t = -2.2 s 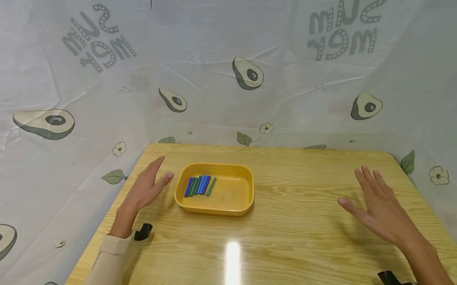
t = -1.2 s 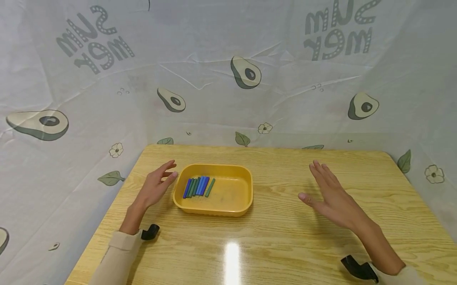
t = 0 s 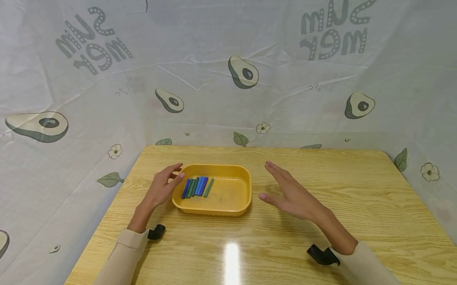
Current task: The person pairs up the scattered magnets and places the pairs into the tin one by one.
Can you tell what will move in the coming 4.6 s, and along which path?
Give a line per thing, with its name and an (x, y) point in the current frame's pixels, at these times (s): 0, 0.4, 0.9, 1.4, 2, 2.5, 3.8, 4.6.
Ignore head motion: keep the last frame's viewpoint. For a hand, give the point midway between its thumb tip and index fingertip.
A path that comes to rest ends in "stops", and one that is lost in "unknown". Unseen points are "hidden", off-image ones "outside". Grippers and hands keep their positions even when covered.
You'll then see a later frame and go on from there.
right hand: (268, 179) (256, 176) (242, 174) (236, 173) (229, 174) (223, 176) (214, 180) (214, 181)

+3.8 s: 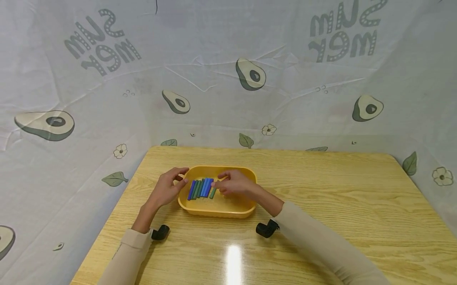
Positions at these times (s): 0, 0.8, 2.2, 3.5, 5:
green magnetic stick: (214, 190) (214, 190) (214, 191) (212, 182) (227, 177)
right hand: (220, 182) (219, 183) (219, 190) (215, 183) (230, 177)

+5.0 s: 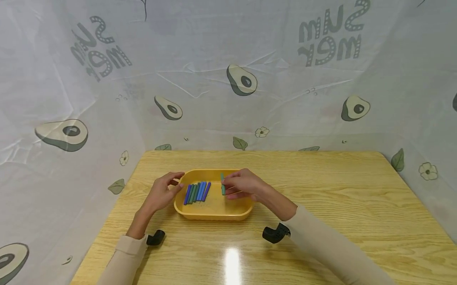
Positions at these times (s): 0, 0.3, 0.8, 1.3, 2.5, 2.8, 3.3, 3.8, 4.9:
green magnetic stick: (224, 184) (231, 182) (246, 182) (260, 181) (279, 192) (283, 196) stops
right hand: (226, 184) (235, 182) (251, 183) (266, 181) (284, 193) (288, 195) (289, 198) (288, 201) (292, 193)

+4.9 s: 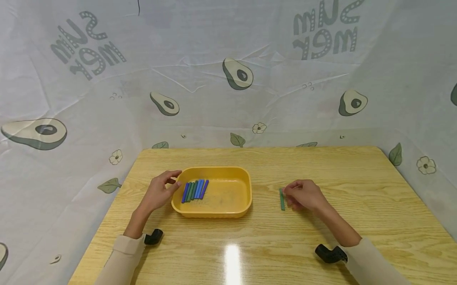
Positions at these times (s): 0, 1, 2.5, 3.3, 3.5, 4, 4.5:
right hand: (288, 190) (264, 175) (224, 173) (212, 178) (210, 180) (209, 181) (207, 183)

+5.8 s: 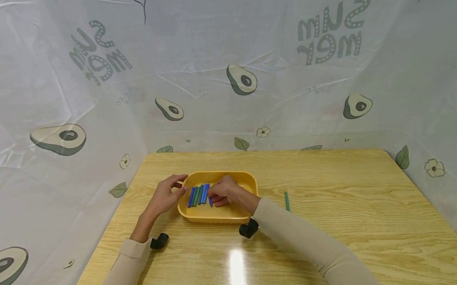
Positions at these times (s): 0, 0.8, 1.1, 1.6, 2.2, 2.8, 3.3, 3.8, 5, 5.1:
dark blue magnetic stick: (210, 196) (211, 196) (211, 193) (213, 189) (217, 189) (229, 186) (239, 186) (252, 185) (287, 184) (289, 185)
right hand: (213, 194) (213, 193) (213, 191) (217, 188) (221, 187) (232, 183) (242, 183) (255, 183) (291, 183) (293, 183)

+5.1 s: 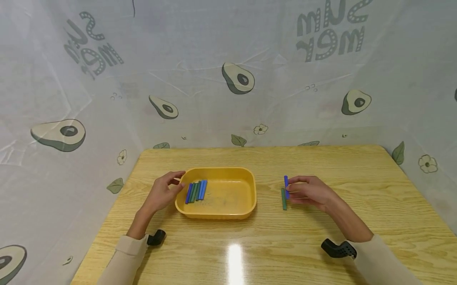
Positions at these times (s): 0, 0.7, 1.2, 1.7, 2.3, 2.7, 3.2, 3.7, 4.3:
dark blue magnetic stick: (287, 188) (293, 199) (291, 203) (290, 205) stops
right hand: (291, 185) (294, 193) (292, 198) (292, 198) (293, 192) (290, 187) (272, 182) (263, 179) (251, 183)

